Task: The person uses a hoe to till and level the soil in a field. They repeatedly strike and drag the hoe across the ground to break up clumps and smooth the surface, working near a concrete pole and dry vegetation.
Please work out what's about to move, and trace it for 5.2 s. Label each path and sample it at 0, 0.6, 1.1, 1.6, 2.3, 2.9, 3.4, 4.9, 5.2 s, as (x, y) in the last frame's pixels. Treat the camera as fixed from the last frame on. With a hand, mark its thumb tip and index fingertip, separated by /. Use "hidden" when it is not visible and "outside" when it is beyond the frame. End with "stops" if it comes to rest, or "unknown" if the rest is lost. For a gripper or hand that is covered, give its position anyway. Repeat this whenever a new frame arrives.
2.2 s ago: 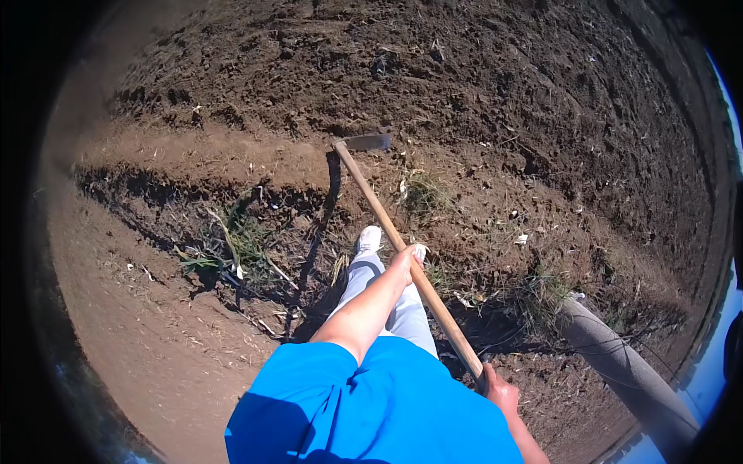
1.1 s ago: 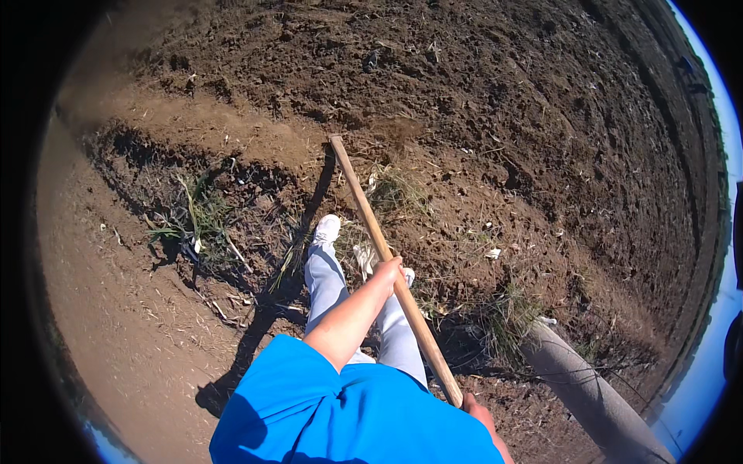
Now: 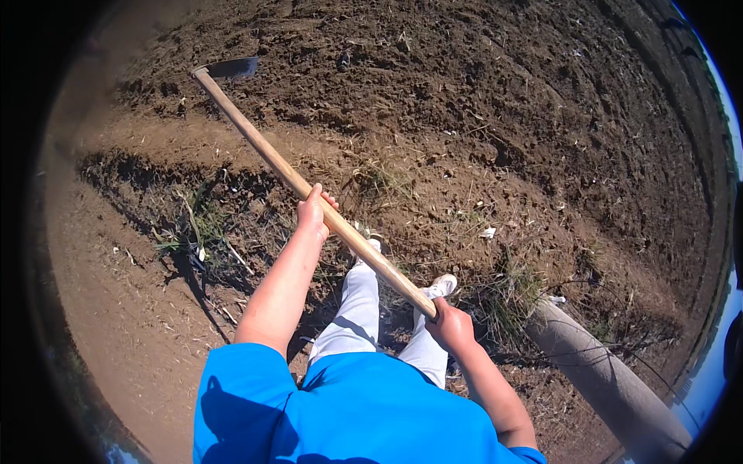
wooden-handled hoe: (297, 184) (434, 265) (437, 288) (390, 220) (474, 290) (451, 291) (437, 221) (468, 215) (490, 232)
left hand: (318, 183)/(323, 194) (452, 276)/(450, 283) (462, 322)/(460, 327) (404, 226)/(403, 232) (480, 300)/(477, 308) (477, 326)/(474, 327) (433, 219)/(433, 225) (450, 206)/(449, 213) (471, 229)/(469, 234)
right hand: (430, 321)/(437, 312) (495, 402)/(503, 396) (513, 460)/(520, 459) (500, 380)/(508, 377) (530, 447)/(539, 439) (520, 450)/(529, 444) (502, 356)/(510, 349) (511, 381)/(522, 375) (519, 377)/(528, 372)

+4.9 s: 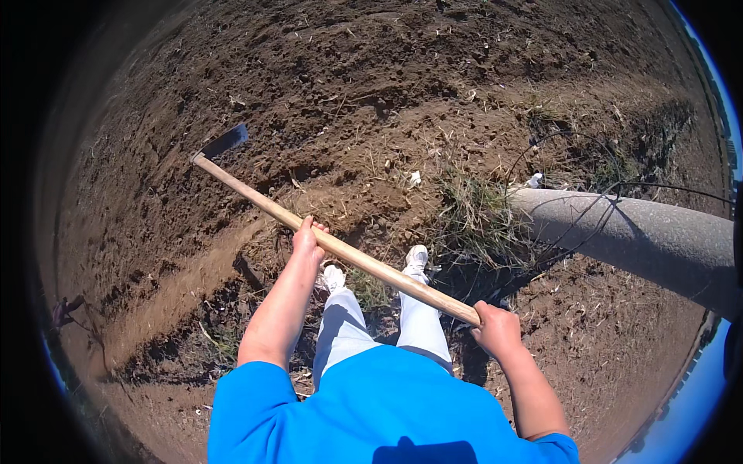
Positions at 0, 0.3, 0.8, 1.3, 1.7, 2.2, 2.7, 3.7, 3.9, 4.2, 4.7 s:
wooden-handled hoe: (295, 223) (350, 205) (421, 239) (425, 266) (349, 196) (454, 235) (471, 300) (427, 365) (449, 368) (487, 349) (548, 324)
left hand: (307, 216)/(311, 221) (359, 206)/(362, 212) (430, 241)/(432, 248) (451, 276)/(451, 280) (356, 192)/(360, 198) (460, 238)/(458, 245) (490, 314)/(489, 318) (365, 302)/(364, 310) (381, 309)/(384, 316) (408, 299)/(414, 305) (479, 288)/(485, 294)
right hand: (478, 330)/(484, 318) (493, 317)/(501, 305) (569, 403)/(578, 395) (587, 409)/(592, 407) (496, 303)/(502, 292) (547, 369)/(557, 359) outside (537, 408)/(539, 408) (560, 395)/(560, 395) (582, 370)/(586, 369) (619, 335)/(621, 334)

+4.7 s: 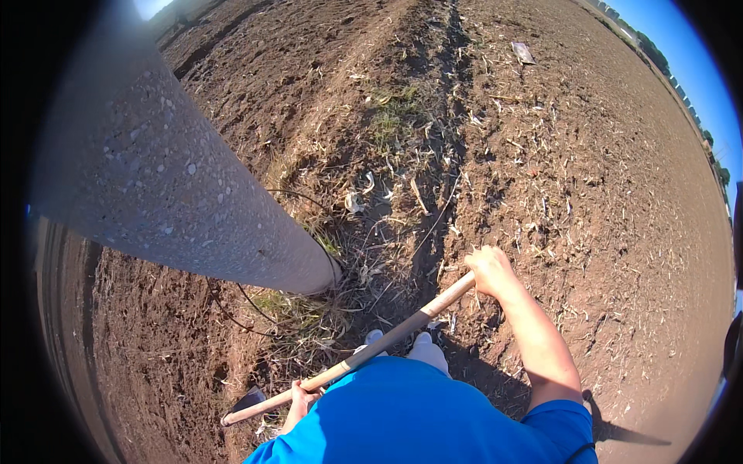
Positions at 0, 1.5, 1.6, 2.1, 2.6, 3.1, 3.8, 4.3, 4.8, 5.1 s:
wooden-handled hoe: (337, 371) (368, 263) (383, 255) (378, 182) (339, 148) (333, 132) (339, 104) (340, 106) (346, 91) (346, 84)
left hand: (294, 378)/(301, 379) (368, 258)/(372, 256) (371, 250)/(374, 246) (365, 190)/(371, 187) (336, 171)/(339, 168) (407, 231)/(412, 224) (403, 189)/(408, 186) stops
right hand: (474, 271)/(474, 269) (365, 64)/(356, 66) (355, 61)/(346, 64) (338, 42)/(329, 44) (331, 26)/(321, 27) (319, 28)/(311, 28) (326, 33)/(317, 33) (331, 35)/(321, 33) (331, 30)/(320, 27) (329, 26)/(320, 24)

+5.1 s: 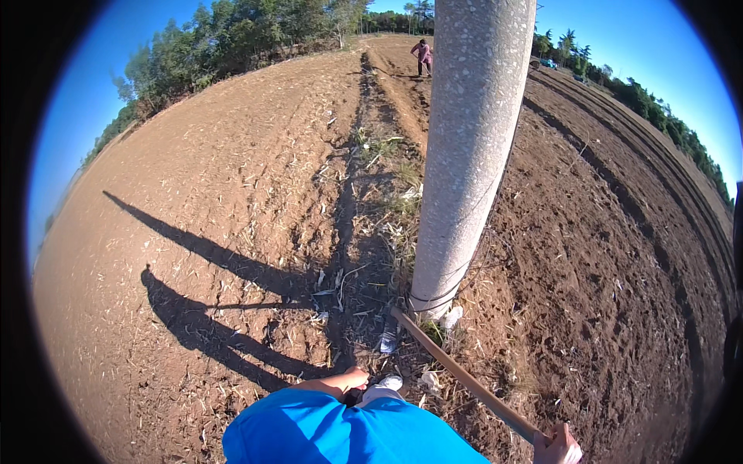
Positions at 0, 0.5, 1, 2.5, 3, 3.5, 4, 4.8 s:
wooden-handled hoe: (454, 368) (454, 368) (454, 367) (457, 364) (457, 365) (483, 377) (483, 384) (460, 424)
left hand: (369, 373)/(368, 378) (368, 376)/(368, 381) (369, 377)/(368, 383) (373, 372)/(373, 378) (371, 375)/(372, 379) (377, 372)/(377, 376) (430, 375)/(426, 385) (467, 440)/(465, 444)
right hand: (542, 435)/(556, 429) (541, 436)/(558, 430) (539, 438)/(558, 429) (546, 434)/(562, 425) (546, 436)/(561, 429) (538, 437)/(553, 438) (526, 460)/(541, 460) unknown

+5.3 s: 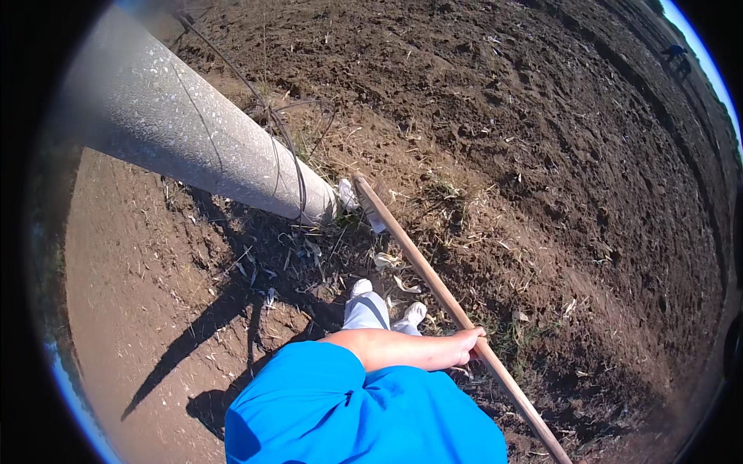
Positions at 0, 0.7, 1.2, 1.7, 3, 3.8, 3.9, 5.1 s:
wooden-handled hoe: (439, 289) (374, 148) (359, 185) (361, 193) (375, 189) (381, 258) (379, 260) (416, 244)
left hand: (484, 332)/(483, 336) (389, 156)/(389, 163) (380, 209)/(378, 214) (376, 203)/(375, 209) (392, 211)/(390, 216) (406, 299)/(404, 304) (407, 304)/(405, 308) (431, 265)/(427, 270)
right hand: outside/(566, 460) (437, 306)/(447, 304) (391, 264)/(396, 262) (414, 340)/(424, 336) (395, 298)/(406, 295) (451, 449)/(461, 448) (451, 451)/(461, 451) (430, 387)/(442, 384)

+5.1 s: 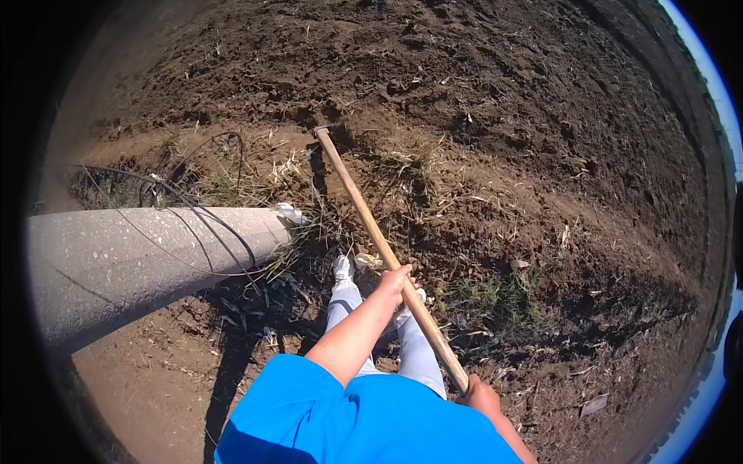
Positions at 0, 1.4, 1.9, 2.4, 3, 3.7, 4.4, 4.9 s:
wooden-handled hoe: (385, 253) (399, 241) (405, 279) (378, 266) (385, 108) (454, 211) (406, 179) (430, 204)
left hand: (410, 265)/(408, 271) (421, 257)/(418, 263) (421, 289)/(420, 295) (406, 285)/(403, 290) (386, 65)/(382, 80) (457, 212)/(455, 221) (428, 199)/(424, 204) (434, 206)/(431, 213)
right hand: (460, 399)/(471, 391) (448, 356)/(456, 348) (484, 452)/(496, 448) (470, 431)/(479, 428) (437, 285)/(440, 273) (533, 390)/(547, 364) (443, 360)/(451, 352) (462, 386)/(470, 378)

